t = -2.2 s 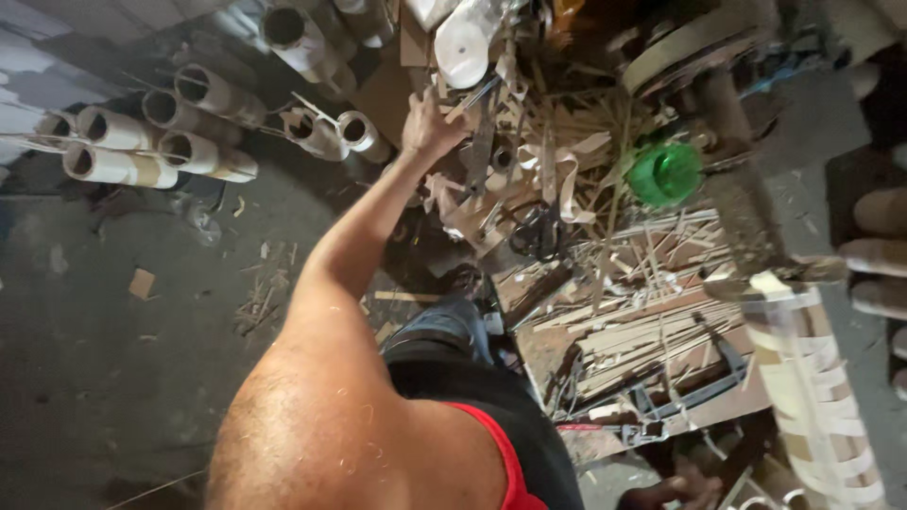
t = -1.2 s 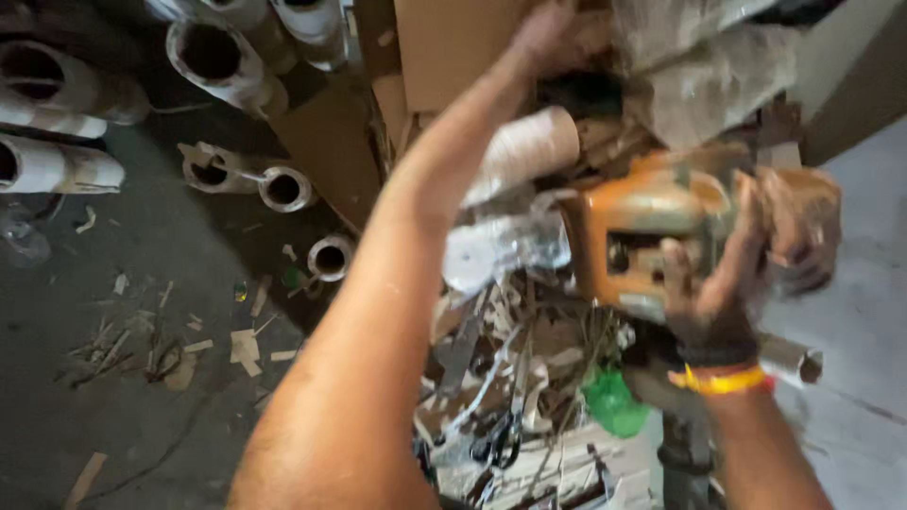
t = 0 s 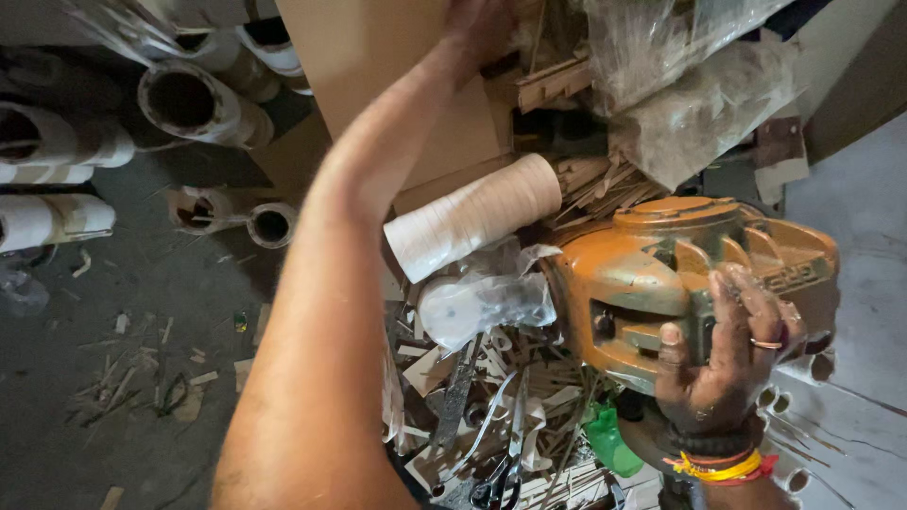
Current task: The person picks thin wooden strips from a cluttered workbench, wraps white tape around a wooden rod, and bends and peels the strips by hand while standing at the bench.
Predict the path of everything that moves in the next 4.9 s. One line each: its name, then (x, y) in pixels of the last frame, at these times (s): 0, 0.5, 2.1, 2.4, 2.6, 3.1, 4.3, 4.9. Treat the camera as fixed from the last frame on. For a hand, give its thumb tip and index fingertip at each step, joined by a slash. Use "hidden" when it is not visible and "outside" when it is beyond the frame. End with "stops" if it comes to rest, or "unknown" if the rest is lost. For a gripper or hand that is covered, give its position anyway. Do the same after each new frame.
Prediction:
bundle of long wooden strips: hidden hidden hidden hidden outside (458, 13) (381, 222) (387, 261)
large brown cardboard sheet: (390, 78) (429, 128) stops
right hand: (664, 326)/(714, 274) (684, 316)/(730, 265) (694, 298)/(713, 256) (705, 302)/(720, 259) (708, 306)/(722, 264) (709, 323)/(723, 287) (722, 335)/(740, 295) (721, 303)/(714, 271)

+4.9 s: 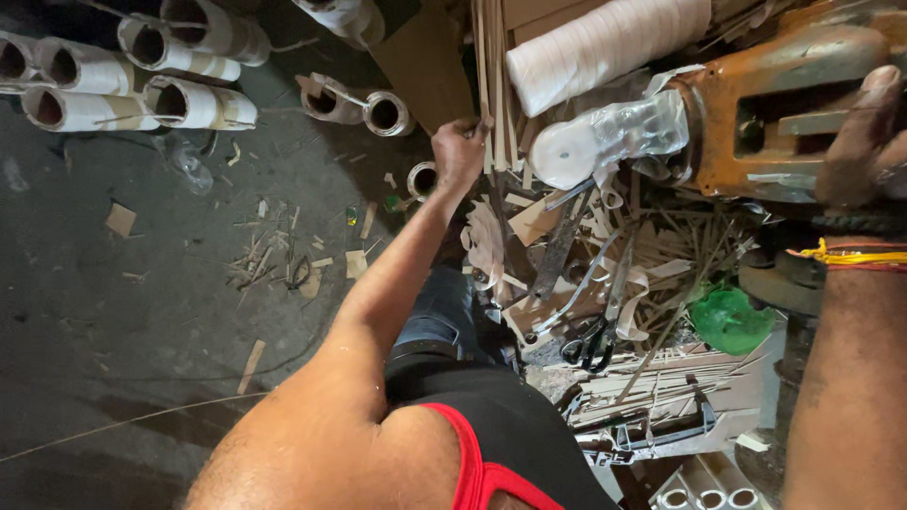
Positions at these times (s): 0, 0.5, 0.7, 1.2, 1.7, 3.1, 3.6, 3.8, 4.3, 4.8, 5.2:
thin wooden strip: hidden hidden hidden (481, 83) (493, 87) outside outside outside outside outside outside
left hand: (492, 116)/(483, 121) (493, 113)/(486, 116) (493, 115)/(485, 119) (486, 110)/(485, 120) (495, 110)/(492, 110) outside outside outside outside outside outside
right hand: (876, 90)/(873, 63) (882, 93)/(863, 76) (884, 99)/(866, 74) (881, 97)/(870, 71) (890, 102)/(874, 82) outside outside outside outside outside outside

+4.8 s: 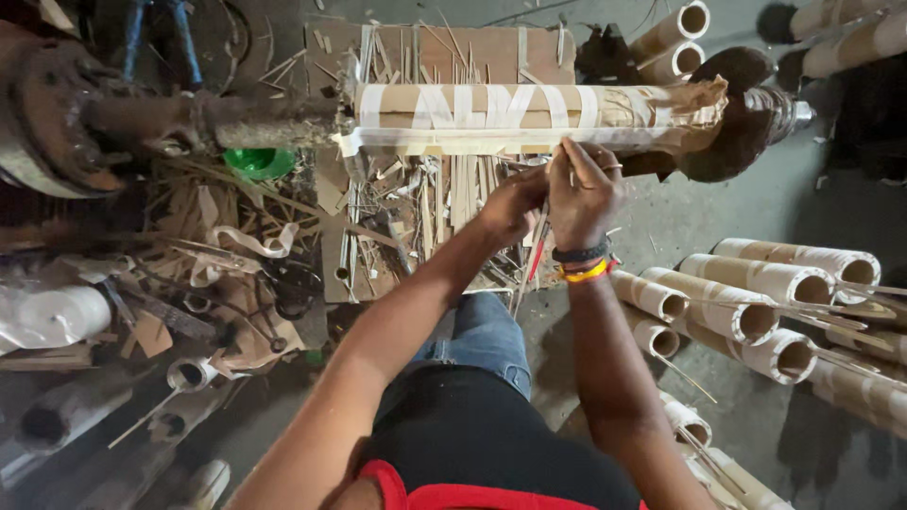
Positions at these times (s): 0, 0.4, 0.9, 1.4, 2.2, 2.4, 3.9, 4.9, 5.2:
thin wooden strip: (541, 227) (544, 176) (546, 181) (565, 168) (582, 147) (582, 152) hidden (442, 236) (455, 248)
dark metal snips: hidden hidden hidden (496, 212) (496, 212) (496, 212) (496, 212) (481, 263) (473, 273)
left hand: (541, 210)/(564, 182) (547, 188)/(558, 180) (530, 207)/(544, 213) (533, 116)/(543, 122) (565, 120)/(576, 111) (571, 125)/(571, 117) (425, 167)/(423, 166) (430, 248)/(426, 238) (449, 266)/(448, 248)
right hand: (560, 151)/(566, 138) (556, 157)/(557, 133) (571, 177)/(559, 147) (567, 164)/(558, 155) (570, 184)/(560, 170) (567, 189)/(562, 175) (534, 264)/(553, 242) (472, 321)/(459, 284) (468, 327)/(463, 294)

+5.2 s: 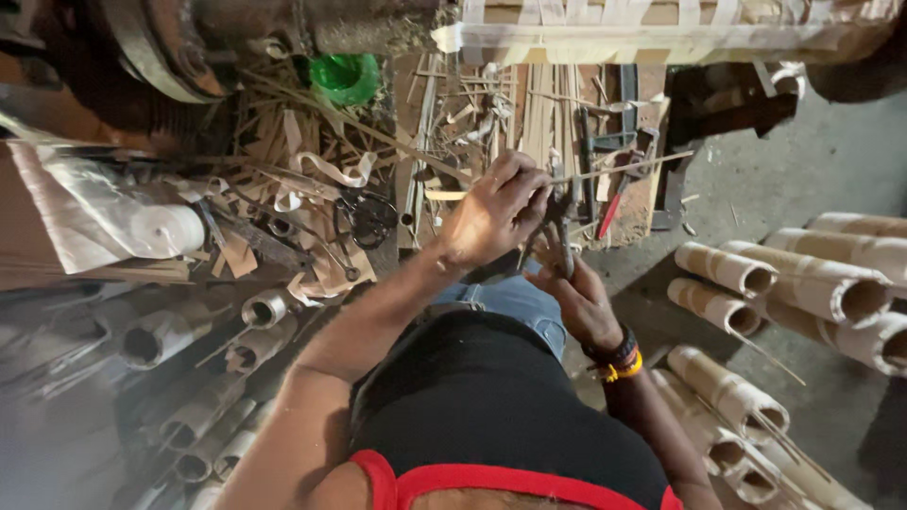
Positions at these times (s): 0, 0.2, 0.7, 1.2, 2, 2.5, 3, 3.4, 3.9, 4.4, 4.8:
thin wooden strip: (553, 180) (545, 194) (531, 192) (531, 191) (532, 197) (479, 227) (495, 204) (479, 160) (313, 208) (284, 252) (277, 233)
dark metal snips: (557, 220) (560, 225) (559, 219) (554, 222) (562, 220) (566, 193) (527, 152) stops
left hand: (543, 201)/(546, 179) (545, 214)/(549, 190) (537, 214)/(546, 191) (548, 217)/(544, 191) (544, 210)/(549, 192) (538, 278)/(540, 271) (523, 290)/(520, 284) (494, 220)/(482, 200) (324, 223)/(318, 211) (291, 264)/(283, 250) (282, 245)/(276, 229)
right hand: (547, 277)/(543, 243) (541, 278)/(537, 250) (542, 267)/(537, 242) (539, 264)/(530, 253) (540, 258)/(540, 246) (550, 205)/(565, 197) (503, 207)/(484, 204) (495, 196)/(479, 187) (366, 126)/(358, 77) (359, 93)/(370, 59) (348, 66)/(363, 57)

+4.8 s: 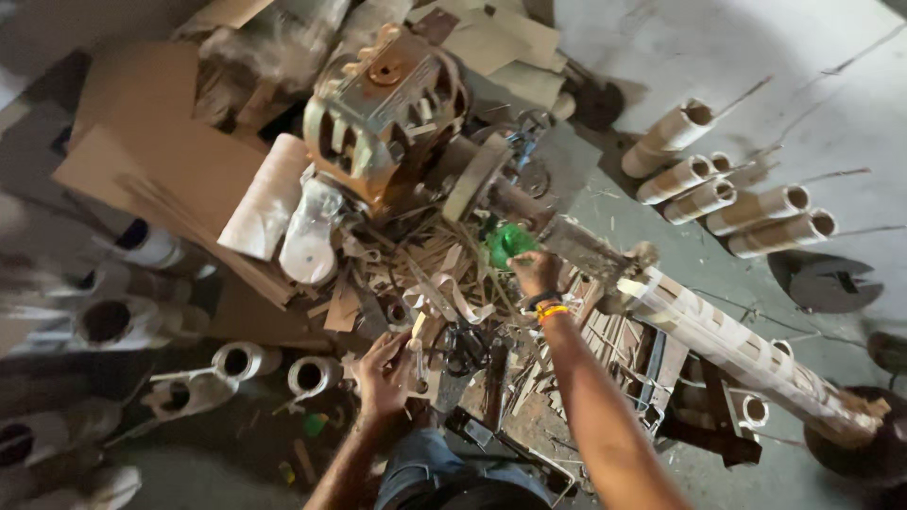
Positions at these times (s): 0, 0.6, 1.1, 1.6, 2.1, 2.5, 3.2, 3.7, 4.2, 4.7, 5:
thin wooden strip: (417, 333) (578, 392) outside outside outside (541, 490) (543, 421) (551, 413) (550, 413) (534, 419) (561, 430)
left hand: (416, 344)/(415, 330) (557, 411)/(564, 395) outside outside outside (532, 499)/(533, 476) (516, 435)/(527, 421) (523, 425)/(528, 413) (521, 424)/(529, 413) (516, 425)/(520, 415) (504, 365)/(495, 349)
right hand: (505, 255)/(515, 256) (585, 405)/(615, 379) outside outside outside (560, 490)/(555, 488) (543, 429)/(578, 400) (546, 418)/(579, 396) (558, 414)/(578, 396) (562, 414)/(561, 404) (584, 429)/(587, 419)

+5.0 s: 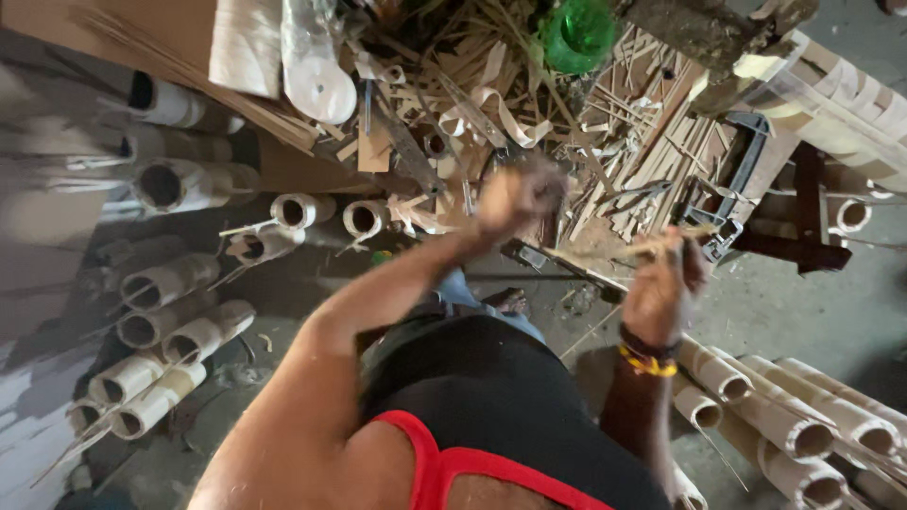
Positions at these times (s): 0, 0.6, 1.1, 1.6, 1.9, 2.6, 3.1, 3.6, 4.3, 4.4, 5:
thin wooden strip: (638, 248) (640, 308) (681, 339) (743, 411) (752, 454) (746, 470) (750, 478) (745, 479) (744, 492) stops
piece of white tape: (505, 113) (537, 62) (681, 244) (678, 353) (720, 487) (738, 460) (748, 473) (737, 472) (729, 489) (728, 489) (720, 486)
left hand: (570, 182)/(559, 164) (531, 30)/(535, 19) (739, 198)/(758, 191) (643, 287)/(641, 271) (714, 506)/(766, 508) (719, 473)/(736, 460) (735, 488)/(728, 474) (722, 477)/(736, 469) (724, 496)/(745, 494) (723, 498)/(747, 497) (713, 493)/(742, 498)
right hand: (667, 244)/(671, 234) (682, 312)/(685, 302) (689, 354)/(685, 345) (744, 414)/(741, 403) (766, 462)/(754, 445) (763, 469)/(759, 447) (754, 487)/(743, 460) (764, 487)/(725, 467) (747, 504)/(753, 495) (747, 498)/(749, 490) (749, 493)/(744, 482)

